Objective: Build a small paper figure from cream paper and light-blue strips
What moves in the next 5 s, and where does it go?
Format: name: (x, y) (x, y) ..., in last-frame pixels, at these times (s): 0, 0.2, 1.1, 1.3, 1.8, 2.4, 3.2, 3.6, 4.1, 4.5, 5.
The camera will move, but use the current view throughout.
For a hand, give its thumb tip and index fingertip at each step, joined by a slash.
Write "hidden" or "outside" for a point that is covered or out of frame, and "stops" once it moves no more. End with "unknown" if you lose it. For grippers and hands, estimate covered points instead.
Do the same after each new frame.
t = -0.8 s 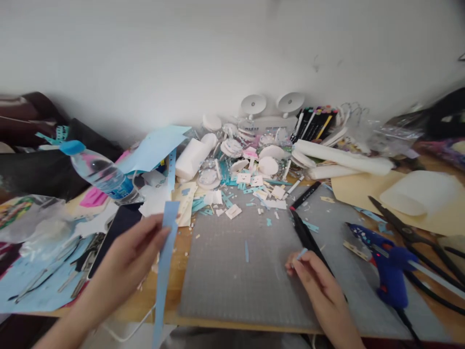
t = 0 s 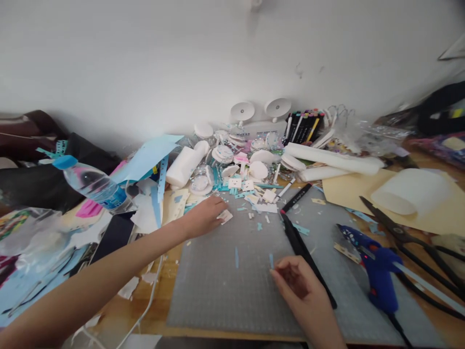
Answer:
folded cream paper piece: (225, 216) (226, 216) (217, 244) (218, 242) (221, 242) (217, 240) (216, 239) (218, 243) (217, 243) (220, 250) (221, 253)
small light-blue paper strip: (272, 260) (271, 259) (226, 238) (229, 242) (223, 254) (223, 255) (220, 256) (222, 260) (221, 260) (220, 267) (221, 273)
small light-blue paper strip: (236, 257) (236, 257) (236, 257) (236, 257) hidden hidden (237, 247) (229, 256) (229, 262) (228, 271) (228, 271)
left hand: (223, 220)/(231, 213) (224, 219)/(232, 215) (220, 245)/(228, 239) (219, 245)/(228, 234) (217, 242)/(224, 242) (218, 247)/(221, 239) (217, 246)/(221, 238) (219, 249)/(225, 242) (219, 249)/(225, 241) (220, 257)/(230, 247) (221, 260)/(230, 252)
right hand: (273, 270)/(277, 270) (272, 270)/(276, 269) (231, 245)/(229, 245) (233, 252)/(234, 255) (228, 259)/(240, 250) (231, 238)/(235, 244) (235, 254)/(235, 250) (225, 263)/(232, 258) (225, 256)/(229, 244) (222, 264)/(237, 249) (225, 265)/(233, 251)

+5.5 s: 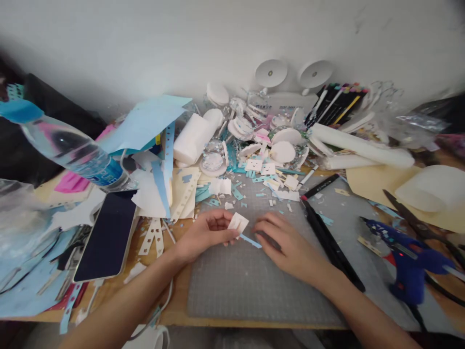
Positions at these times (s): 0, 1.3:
folded cream paper piece: (238, 225) (248, 248)
small light-blue paper strip: (251, 241) (255, 262)
left hand: (244, 233)/(239, 229) (246, 272)/(257, 238)
right hand: (261, 235)/(253, 237) (261, 265)/(268, 283)

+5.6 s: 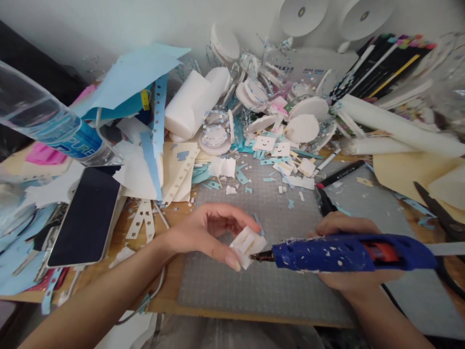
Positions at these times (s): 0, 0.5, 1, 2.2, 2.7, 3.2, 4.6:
folded cream paper piece: (247, 246) (248, 248) (247, 243) (240, 232) (237, 228) (237, 228) (233, 226)
blue hot glue gun: (352, 255) (349, 253) (355, 256) hidden (445, 251) (429, 255) (429, 255)
left hand: (238, 278)/(260, 231) (241, 275)/(259, 233) (240, 269)/(259, 230) (230, 252)/(251, 216) (232, 246)/(248, 214) (230, 247)/(246, 215) (223, 242)/(243, 210)

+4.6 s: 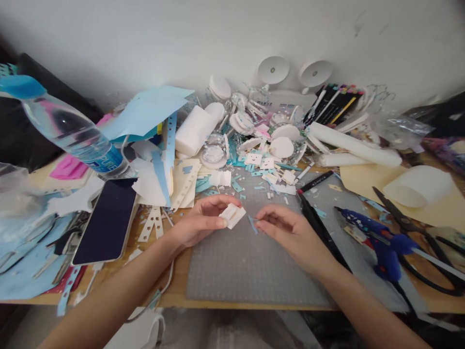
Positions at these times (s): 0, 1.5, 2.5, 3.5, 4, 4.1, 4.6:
folded cream paper piece: (232, 215) (231, 216) (243, 227) (246, 229) (246, 230) (247, 231) (248, 234)
small light-blue paper strip: hidden hidden (261, 221) (263, 231) stops
left hand: (226, 224)/(239, 205) (219, 216)/(240, 208) (245, 256)/(247, 215) (249, 262)/(250, 220) (250, 264)/(249, 222) (249, 263)/(249, 221) (251, 262)/(254, 225)
right hand: (256, 223)/(256, 221) (255, 227)/(251, 228) (263, 218)/(267, 227) (254, 233)/(269, 238) (253, 236)/(265, 239) (253, 235)/(260, 237) (251, 241)/(253, 240)

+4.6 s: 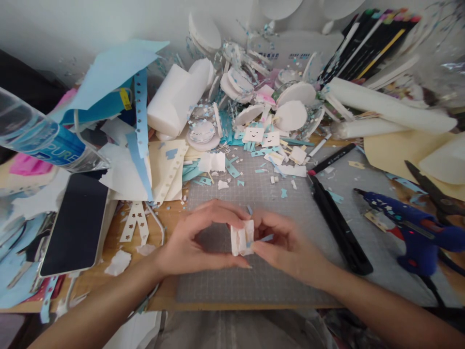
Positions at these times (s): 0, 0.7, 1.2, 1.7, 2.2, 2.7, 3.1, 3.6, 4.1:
folded cream paper piece: (243, 238) (227, 221) (215, 204) (227, 224) (220, 206) (221, 208) (221, 208) (232, 233) (242, 246)
small light-blue paper strip: (260, 240) (250, 234) (232, 217) (250, 235) (241, 212) (242, 213) (242, 214) (253, 246) (254, 258)
small light-blue paper strip: (249, 209) (249, 209) (249, 209) (249, 209) (249, 209) hidden hidden hidden (251, 249)
left hand: (247, 274)/(250, 230) (229, 250)/(236, 204) (208, 218)/(219, 187) (226, 261)/(228, 210) (224, 232)/(220, 194) (223, 232)/(221, 193) (223, 233)/(221, 194) (231, 271)/(233, 219) (241, 285)/(244, 233)
right hand: (248, 245)/(250, 245) (263, 209)/(253, 216) (255, 214)/(250, 214) (253, 218)/(258, 215) (253, 223)/(252, 223) (250, 224)/(247, 232) (247, 225)/(245, 230) (258, 216)/(263, 212) (254, 254)/(268, 234)

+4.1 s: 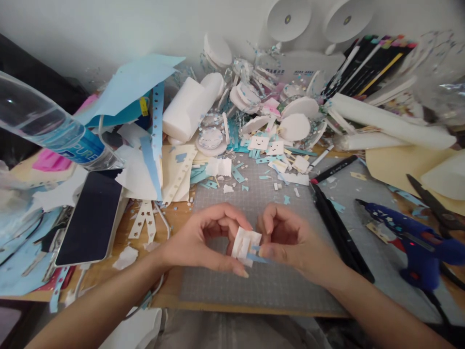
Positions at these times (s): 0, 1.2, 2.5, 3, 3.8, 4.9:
folded cream paper piece: (246, 246) (242, 239) (244, 240) (249, 242) (249, 236) (249, 236)
small light-blue paper strip: (257, 259) (261, 255) (247, 261) (245, 255) (241, 251) (241, 251)
small light-blue paper strip: (255, 248) (258, 241) (255, 258) (252, 256) (247, 252) (247, 252)
left hand: (245, 282)/(249, 234) (242, 270)/(247, 223) (247, 237)/(253, 229) (248, 249)/(254, 241) (170, 220)/(171, 205) (153, 151)/(135, 137)
right hand: (259, 253)/(272, 236) (263, 234)/(266, 242) (248, 243)/(255, 250) (339, 247)/(342, 276) (313, 270)/(327, 303) (336, 296)/(326, 312)

